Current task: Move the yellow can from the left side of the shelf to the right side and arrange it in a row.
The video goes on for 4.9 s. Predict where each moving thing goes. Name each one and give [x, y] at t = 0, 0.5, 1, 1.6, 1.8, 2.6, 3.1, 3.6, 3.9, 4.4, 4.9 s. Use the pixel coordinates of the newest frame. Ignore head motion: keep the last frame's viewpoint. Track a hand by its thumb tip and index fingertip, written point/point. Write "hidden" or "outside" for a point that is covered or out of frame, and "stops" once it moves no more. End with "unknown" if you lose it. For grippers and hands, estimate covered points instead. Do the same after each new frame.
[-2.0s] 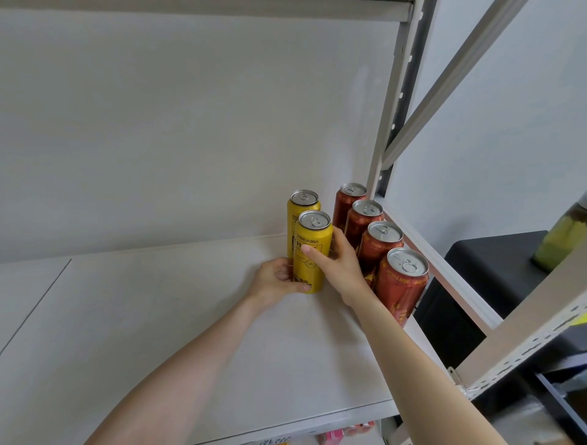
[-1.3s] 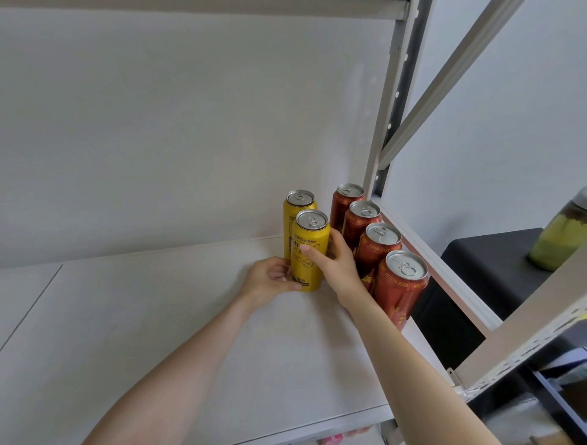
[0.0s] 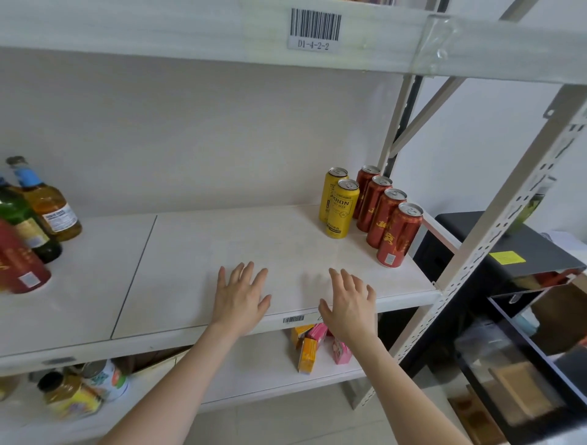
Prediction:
red beer can: [16, 260] [16, 260] [16, 260] [16, 260] [16, 260] [15, 251] [17, 252] [6, 262] [1, 276] [8, 298] [48, 328]
left hand: [266, 298]/[260, 273] [224, 376]/[217, 337] [96, 444]/[93, 393] outside outside outside [3, 285]/outside outside outside outside outside
right hand: [320, 295]/[333, 266] [289, 379]/[304, 336] [178, 426]/[203, 367] [4, 399]/[40, 343] outside/[32, 307] outside/[24, 229] outside/[12, 229] outside outside outside [4, 312]/[43, 299]

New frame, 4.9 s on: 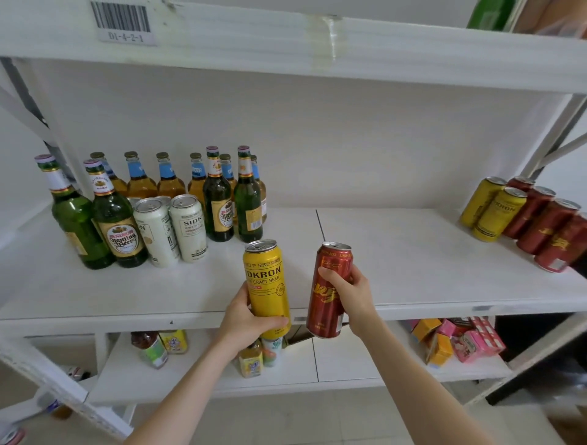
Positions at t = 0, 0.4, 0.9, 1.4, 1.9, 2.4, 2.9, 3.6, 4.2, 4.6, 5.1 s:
yellow beer can: [267, 287] [351, 322] [444, 294] [537, 286] [571, 266] [541, 239] [525, 237] [514, 229] stops
red beer can: [329, 289] [416, 321] [497, 302] [579, 292] outside outside outside outside stops
left hand: [291, 319]/[269, 286] [374, 357]/[343, 312] [457, 330]/[431, 291] [552, 320]/[512, 283] [582, 296]/[545, 263] [548, 265]/[517, 243] [528, 264]/[509, 240] [516, 255]/[493, 234] [512, 255]/[488, 235] [498, 272]/[485, 254] [506, 304]/[488, 277]
right hand: [320, 272]/[326, 266] [405, 302]/[409, 293] [488, 283]/[493, 277] [572, 275]/[574, 268] outside outside outside outside outside outside outside

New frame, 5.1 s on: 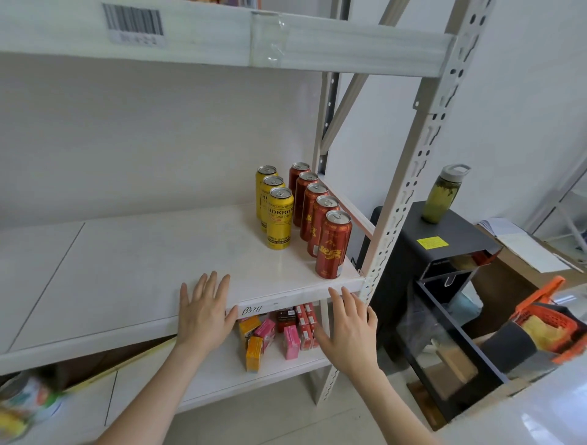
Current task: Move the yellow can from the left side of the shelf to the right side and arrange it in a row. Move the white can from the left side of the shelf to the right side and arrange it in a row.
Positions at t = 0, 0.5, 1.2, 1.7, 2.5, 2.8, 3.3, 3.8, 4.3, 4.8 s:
left hand: [234, 306]/[223, 278] [148, 385]/[138, 345] outside outside outside outside outside outside outside outside
right hand: [312, 317]/[332, 285] [245, 372]/[268, 327] outside/[42, 360] outside outside outside outside outside outside outside

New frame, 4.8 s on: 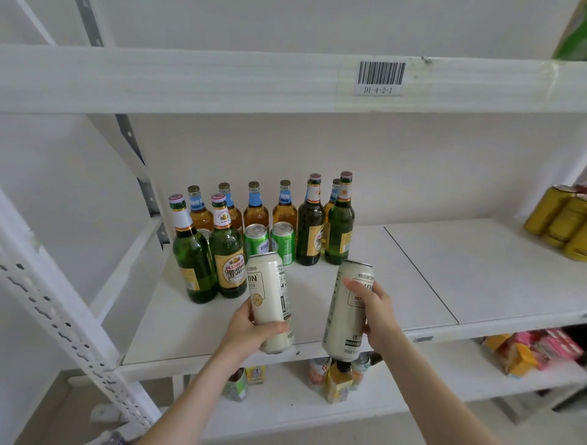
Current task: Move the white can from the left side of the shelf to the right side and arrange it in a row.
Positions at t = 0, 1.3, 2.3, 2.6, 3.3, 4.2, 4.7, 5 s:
white beer can: [348, 309] [573, 316] outside [569, 244] [529, 216] [515, 214] [513, 206] [513, 206]
white beer can: [270, 302] [508, 296] [576, 251] [552, 237] [520, 222] [506, 224] [523, 227] [546, 230]
left hand: [289, 327]/[274, 297] [527, 326]/[499, 295] outside/[557, 255] [573, 256]/[537, 241] [537, 241]/[510, 226] [522, 246]/[499, 230] [519, 253]/[499, 237] [541, 257]/[521, 240]
right hand: [344, 282]/[346, 278] [578, 288]/[573, 288] outside [578, 224]/[574, 221] [538, 204]/[536, 197] [535, 208]/[534, 204] [531, 227]/[524, 216] [554, 230]/[545, 217]

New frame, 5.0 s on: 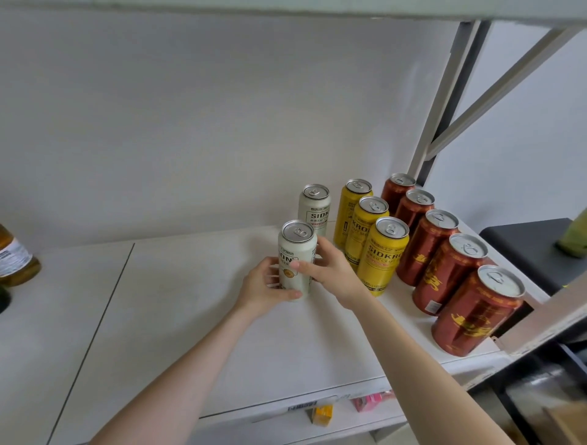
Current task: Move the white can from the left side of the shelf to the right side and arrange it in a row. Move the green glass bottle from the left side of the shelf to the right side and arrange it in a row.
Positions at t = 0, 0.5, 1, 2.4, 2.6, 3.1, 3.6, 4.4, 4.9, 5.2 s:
white beer can: [296, 258] [324, 255] [324, 242] stops
left hand: [299, 295]/[285, 267] [323, 290]/[312, 261] [321, 277]/[312, 251] [247, 313]/[244, 285] [234, 327]/[229, 296] [188, 416]/[182, 371] outside/[46, 444] outside outside outside
right hand: [289, 263]/[296, 238] [318, 255]/[326, 233] [318, 243]/[328, 223] [311, 316]/[326, 283] [305, 336]/[317, 298] [274, 414]/[289, 362] outside/[171, 420] outside outside outside

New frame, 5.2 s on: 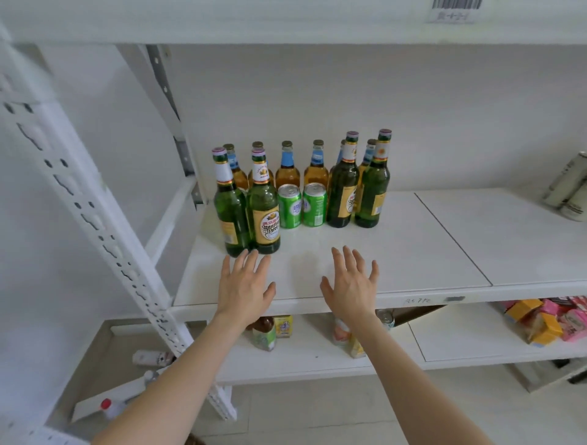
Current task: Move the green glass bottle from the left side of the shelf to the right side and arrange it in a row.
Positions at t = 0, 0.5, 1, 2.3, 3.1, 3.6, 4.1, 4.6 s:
green glass beer bottle: [231, 211] [231, 211] [234, 214] [238, 266] [426, 306] [515, 283] [567, 247] outside
green glass beer bottle: [263, 210] [263, 210] [264, 211] [297, 267] [495, 310] outside outside outside
left hand: [273, 282]/[265, 256] [222, 257]/[213, 235] [246, 234]/[232, 218] [254, 282]/[246, 268] [459, 329]/[424, 301] [545, 303]/[509, 282] outside/[558, 246] outside
right hand: [323, 275]/[336, 247] [272, 246]/[288, 219] [254, 215]/[270, 199] [285, 255]/[293, 249] [483, 294]/[478, 282] [573, 278]/[574, 271] outside outside

